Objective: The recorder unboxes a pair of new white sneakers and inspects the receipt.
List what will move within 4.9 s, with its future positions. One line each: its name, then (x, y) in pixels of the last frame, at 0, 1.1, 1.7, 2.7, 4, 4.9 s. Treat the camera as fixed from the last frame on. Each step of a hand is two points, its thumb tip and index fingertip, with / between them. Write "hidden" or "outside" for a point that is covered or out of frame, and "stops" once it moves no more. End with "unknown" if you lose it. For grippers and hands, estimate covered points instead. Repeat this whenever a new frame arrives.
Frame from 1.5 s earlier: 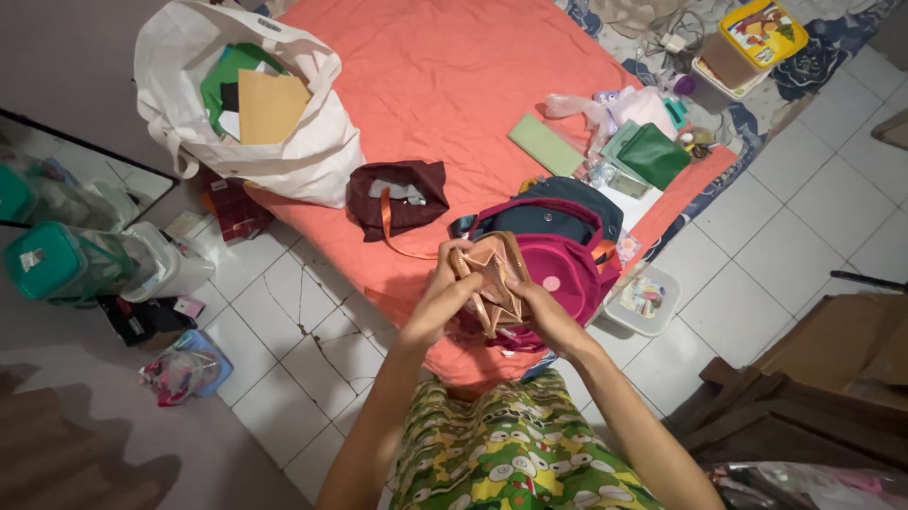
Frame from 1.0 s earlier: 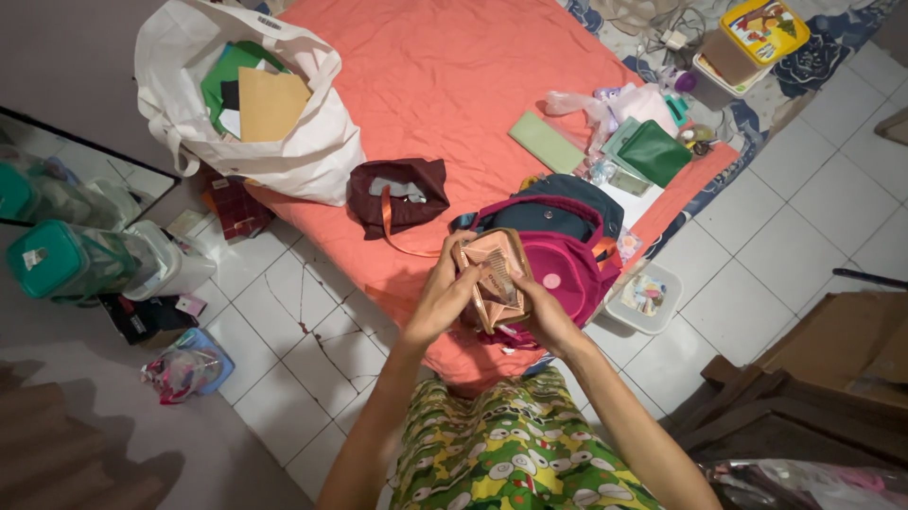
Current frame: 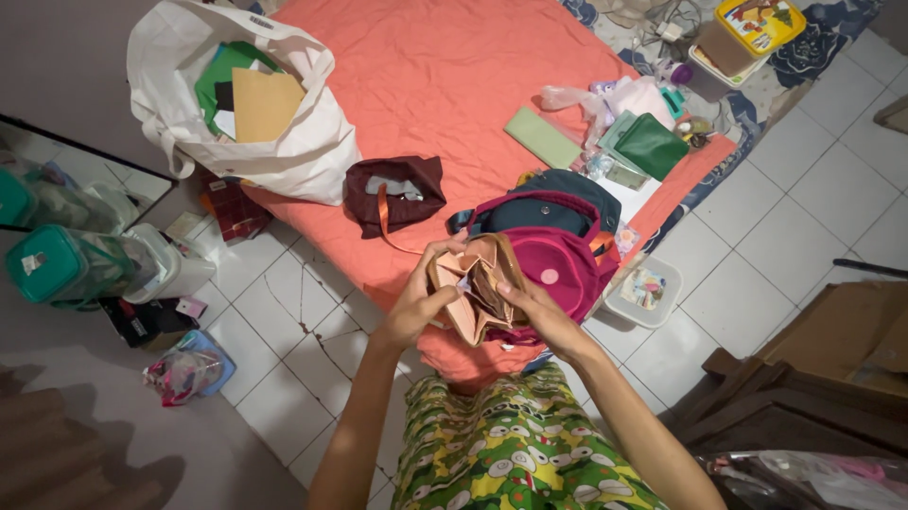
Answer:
brown zip wallet: (480, 288) (502, 255) (535, 238) (506, 268) (503, 244) (516, 292)
left hand: (458, 294)/(463, 252) (450, 260)/(487, 249) (475, 282)/(484, 292) (456, 259)/(457, 249) (506, 240)/(504, 239) (461, 319)/(450, 314)
right hand: (501, 284)/(491, 268) (521, 254)/(499, 249) (543, 247)/(545, 228) (514, 274)/(502, 237) (507, 274)/(516, 233) (531, 295)/(536, 286)

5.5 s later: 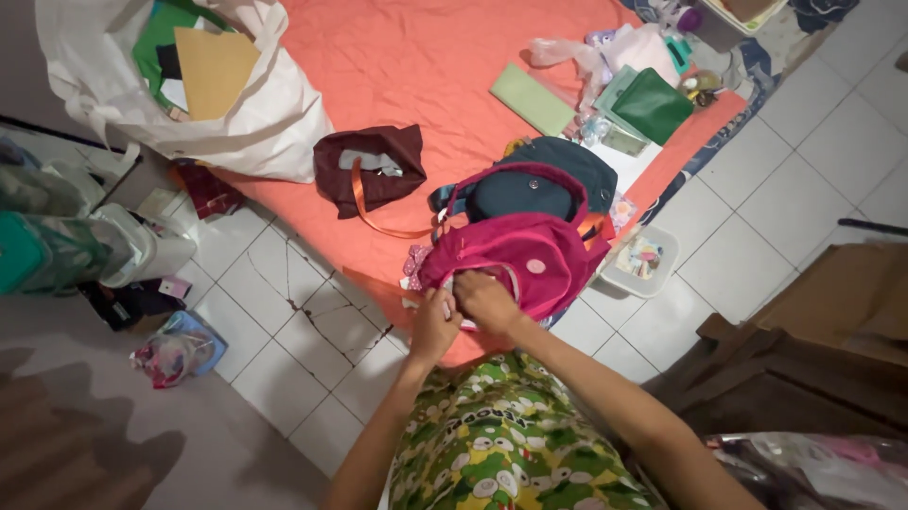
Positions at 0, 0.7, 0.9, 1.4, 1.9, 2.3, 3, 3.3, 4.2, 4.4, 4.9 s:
brown zip wallet: (490, 276) (513, 287) (519, 288) (489, 274) stops
magenta backpack: (514, 264) (524, 274) (527, 272) (519, 262) (527, 276) stops
white paper slip: hidden hidden hidden (468, 270) (499, 257) (518, 262) (534, 266) (536, 268) (623, 275) (754, 320) outside
left hand: (454, 307)/(448, 303) (446, 308)/(443, 301) (462, 310)/(459, 304) (447, 288)/(440, 285) (486, 266)/(495, 257) (501, 277)/(512, 273) (511, 283)/(524, 288) (511, 283)/(525, 295) (584, 274)/(593, 270) (705, 304)/(713, 291) (842, 487)/(878, 469)
right hand: (462, 303)/(458, 291) (482, 293)/(484, 292) (485, 294)/(488, 292) (488, 295)/(487, 281) (531, 286)/(539, 269) (559, 262)/(562, 248) (574, 257)/(577, 247) (577, 259)/(578, 249) (647, 287)/(634, 271) (757, 341)/(748, 319) outside

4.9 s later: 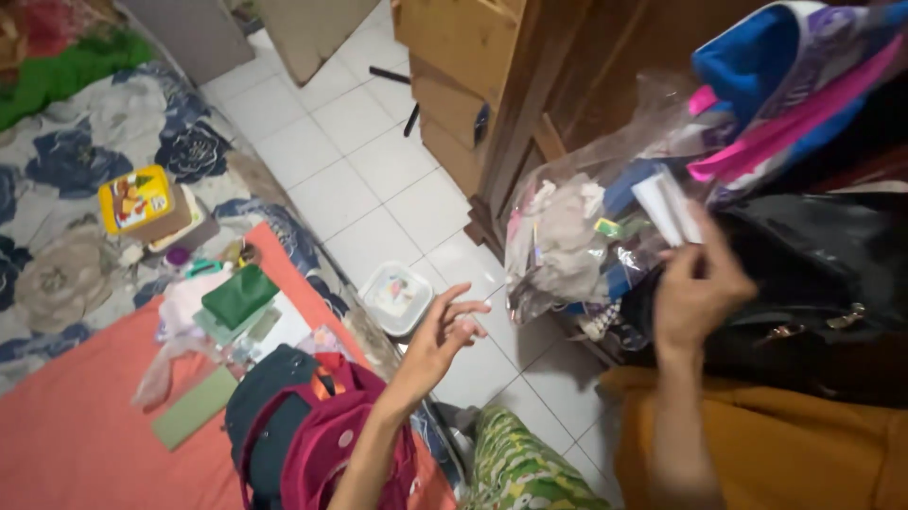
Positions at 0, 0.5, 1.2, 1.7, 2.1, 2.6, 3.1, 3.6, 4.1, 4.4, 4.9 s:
magenta backpack: (340, 446) (340, 446) (340, 446) (338, 468) (354, 465) (355, 466) (318, 474) (312, 485) (307, 490) (307, 490) (336, 474)
white paper slip: (667, 207) (649, 164) (603, 204) hidden hidden hidden hidden hidden hidden hidden hidden
pink fluffy pom-pom: hidden hidden hidden hidden outside outside (320, 498) (341, 482) outside (297, 509) outside
left hand: (470, 324)/(469, 286) (424, 336)/(430, 310) (286, 407)/(303, 386) (345, 484)/(316, 467) outside outside outside outside outside outside outside
right hand: (696, 241)/(698, 203) (656, 175)/(649, 170) (508, 269)/(544, 229) (343, 431)/(324, 434) (373, 505)/outside outside (321, 490)/(326, 498) (337, 468)/(331, 481) (301, 483)/(296, 487) (305, 472)/(300, 475) (363, 445)/(359, 442)

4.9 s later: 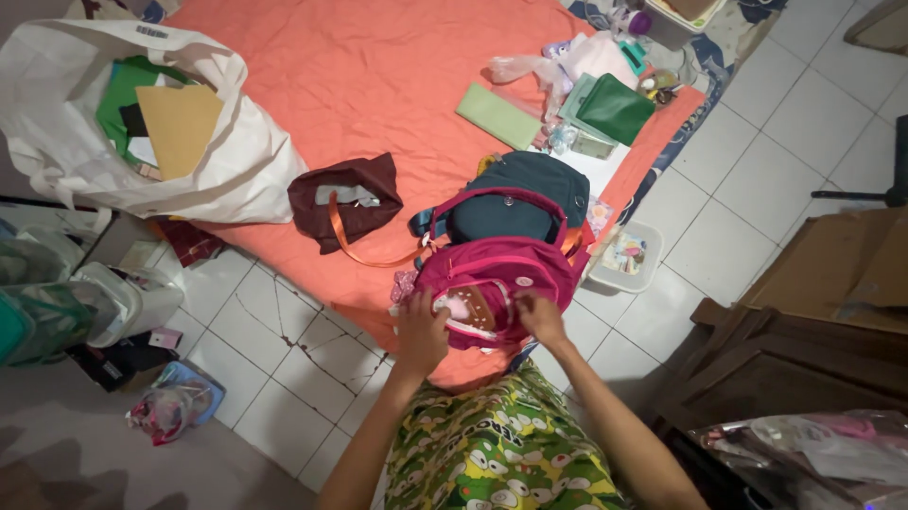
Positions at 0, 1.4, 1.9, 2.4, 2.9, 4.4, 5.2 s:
magenta backpack: (497, 289) (481, 205) (487, 202) (476, 217) (478, 250) (470, 291) (472, 293)
left hand: (445, 327)/(446, 309) (402, 273)/(388, 261) (444, 285)/(425, 250) (500, 317)/(531, 289) (480, 275)/(479, 269) (375, 255)/(378, 253) (419, 271)/(416, 239)
right hand: (519, 300)/(517, 293) (590, 207)/(554, 204) (588, 205)/(557, 199) (572, 212)/(535, 202) (489, 294)/(502, 244) (457, 299)/(462, 295) (500, 300)/(482, 285)

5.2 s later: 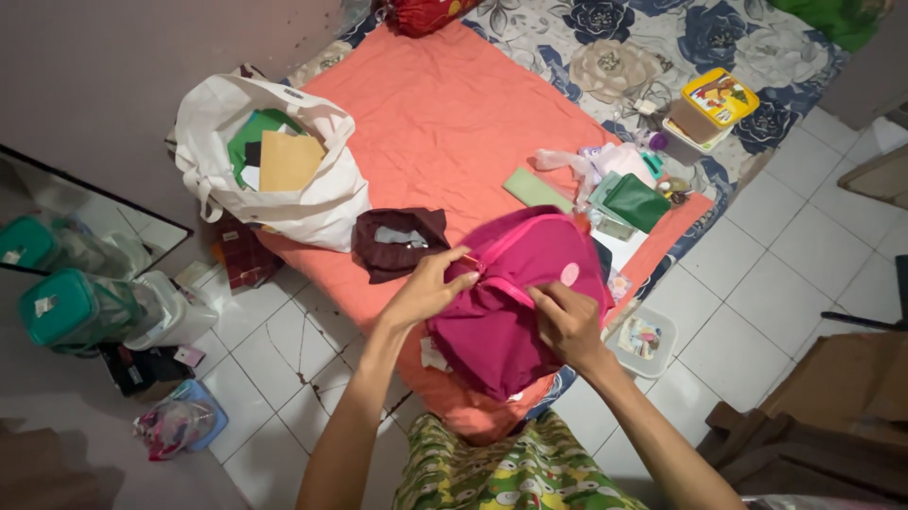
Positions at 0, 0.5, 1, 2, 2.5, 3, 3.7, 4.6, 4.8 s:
magenta backpack: (518, 300) (485, 271) (481, 292) (491, 285) (496, 260) (507, 294) (475, 286) (478, 299) (487, 304)
left hand: (477, 277)/(477, 254) (487, 268)/(489, 261) (473, 290)/(471, 286) (494, 265)/(489, 270) (486, 268)/(456, 219) (478, 258)/(480, 237) (464, 259)/(467, 239) (533, 317)/(540, 299) (532, 328)/(537, 312)
right hand: (541, 308)/(530, 289) (504, 279)/(517, 266) (555, 223)/(561, 224) (557, 260)/(558, 268) (544, 245)/(544, 256) (567, 264)/(570, 264) (479, 314)/(481, 296) (541, 310)/(539, 311) (527, 307)/(524, 309)

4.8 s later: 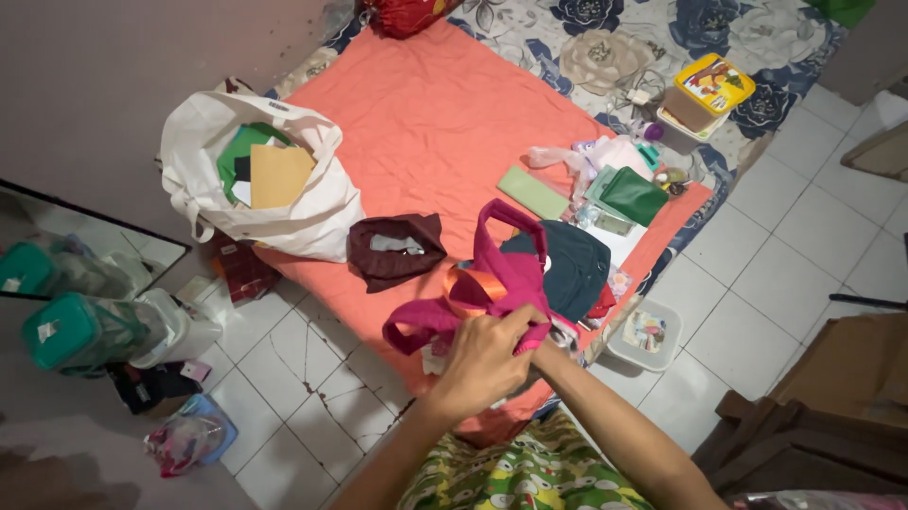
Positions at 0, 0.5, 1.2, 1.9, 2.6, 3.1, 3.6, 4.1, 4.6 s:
magenta backpack: (485, 312) (481, 348) (471, 296) (488, 335) (431, 291) (460, 264) (427, 267) (410, 279) (392, 304)
small black and silver bundle: hidden hidden hidden (466, 359) (615, 233) (638, 220) stops
left hand: (532, 338)/(536, 320) (507, 326)/(519, 304) (491, 313)/(513, 300) (460, 282)/(470, 274) (405, 283)/(404, 268) (431, 238)/(442, 221) (401, 234)/(420, 219) (382, 259)/(403, 254) (300, 235)/(290, 218)
right hand: (528, 311)/(525, 313) (489, 332)/(491, 324) (465, 316)/(461, 302) (486, 371)/(479, 343) (619, 224)/(607, 234) (500, 269)/(490, 243) (479, 295)/(460, 273) (463, 304)/(443, 266) (460, 278)/(465, 265)

